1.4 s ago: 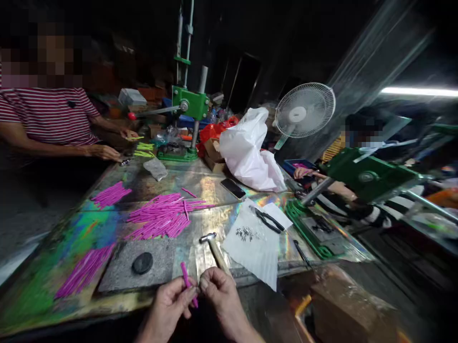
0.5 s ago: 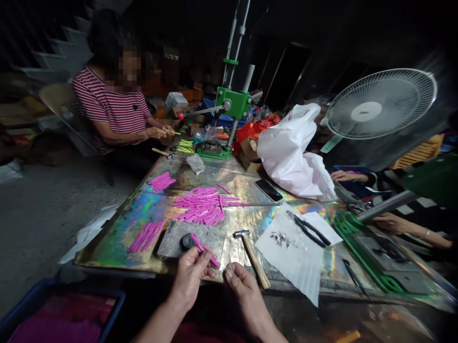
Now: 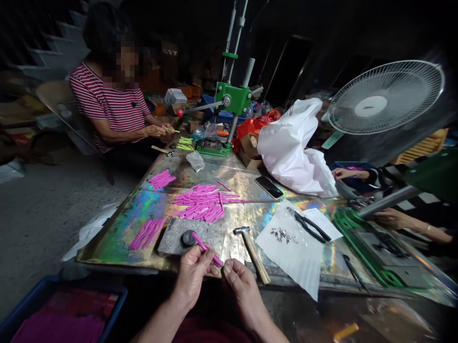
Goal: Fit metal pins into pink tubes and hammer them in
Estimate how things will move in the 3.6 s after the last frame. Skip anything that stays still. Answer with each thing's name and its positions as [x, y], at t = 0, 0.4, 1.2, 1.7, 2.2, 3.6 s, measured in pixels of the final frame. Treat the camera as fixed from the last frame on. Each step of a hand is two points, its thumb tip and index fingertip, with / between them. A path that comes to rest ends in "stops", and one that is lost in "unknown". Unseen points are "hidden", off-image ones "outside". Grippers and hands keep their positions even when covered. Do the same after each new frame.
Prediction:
wooden-handled hammer: [252, 252] [252, 252] [252, 252] [252, 252] [250, 248] [245, 237]
pink tube: [207, 250] [208, 251] [208, 251] [207, 252] [170, 232] [186, 234]
left hand: [215, 250]/[214, 252] [215, 251]/[215, 252] [216, 252]/[214, 253] [214, 252]/[214, 256] [178, 232]/[178, 235] [186, 235]/[190, 242]
right hand: [224, 264]/[228, 277] [224, 264]/[229, 278] [224, 262]/[228, 277] [221, 261]/[224, 273] [254, 251]/[256, 250] [246, 246]/[248, 252]

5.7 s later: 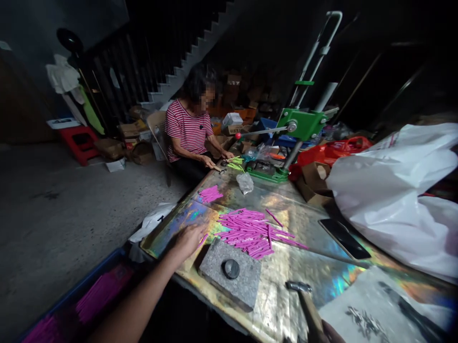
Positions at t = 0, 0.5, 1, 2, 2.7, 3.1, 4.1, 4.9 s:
pink tube: hidden hidden [251, 289] hidden hidden [279, 338] [283, 326] [265, 299]

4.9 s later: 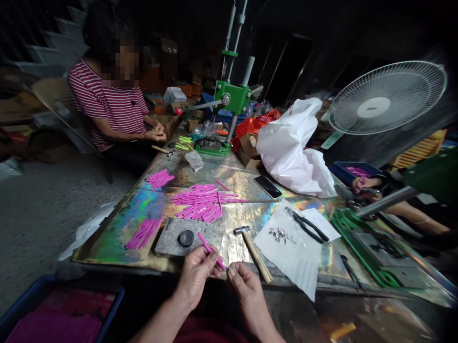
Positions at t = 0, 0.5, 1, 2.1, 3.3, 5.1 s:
wooden-handled hammer: [253, 252] [253, 252] [249, 248] [251, 247] [210, 232] hidden
pink tube: [212, 252] [213, 253] [170, 233] [177, 232] [186, 233] hidden
left hand: [219, 253]/[218, 255] [221, 254]/[220, 258] [179, 234]/[178, 236] [179, 235]/[183, 239] [183, 237]/[188, 245] [183, 212]/[183, 209]
right hand: [229, 267]/[233, 282] [229, 265]/[231, 280] [248, 252]/[248, 252] [252, 252]/[252, 255] [233, 257]/[223, 231] unknown

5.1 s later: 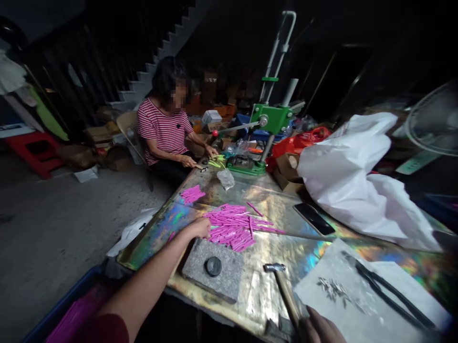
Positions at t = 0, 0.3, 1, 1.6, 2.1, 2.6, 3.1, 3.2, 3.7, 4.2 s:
pink tube: hidden hidden hidden [217, 225] [238, 276] [237, 283] [238, 286] [238, 287] [229, 280] [200, 251]
small metal pin: hidden hidden hidden hidden [270, 302] [253, 316] [253, 317] hidden hidden hidden

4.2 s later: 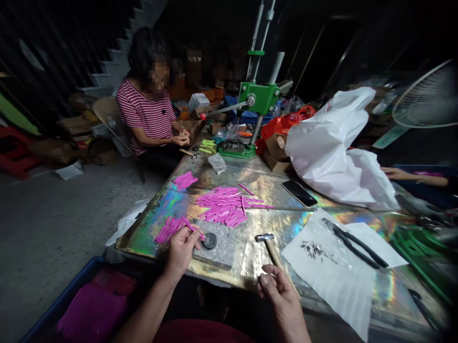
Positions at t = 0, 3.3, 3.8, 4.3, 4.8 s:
left hand: [200, 231]/[200, 231] [164, 228]/[167, 232] [205, 212]/[205, 209] [206, 228]/[209, 233] [248, 289]/[248, 300]

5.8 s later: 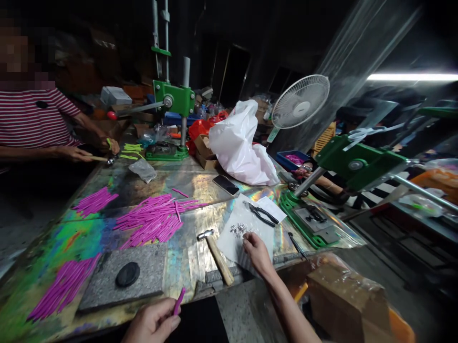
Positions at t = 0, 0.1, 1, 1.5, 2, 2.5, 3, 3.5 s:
pink tube: [178, 304] [177, 304] [153, 297] [144, 297] [149, 298] [135, 298] [90, 284] [93, 282]
small metal pin: hidden [237, 243] [174, 306] [167, 311] hidden hidden hidden hidden
left hand: [181, 317]/[179, 323] [182, 316]/[179, 324] [162, 297]/[166, 298] [154, 296]/[157, 297] [159, 298]/[161, 302] [142, 295]/[145, 296] [103, 280]/[102, 283] [107, 281]/[106, 285]
right hand: [240, 237]/[242, 242] [235, 244]/[238, 249] [174, 302]/[184, 316] [169, 306]/[177, 322] [170, 308]/[176, 324] [169, 300]/[176, 317] [218, 263]/[221, 270] [217, 264]/[220, 268]

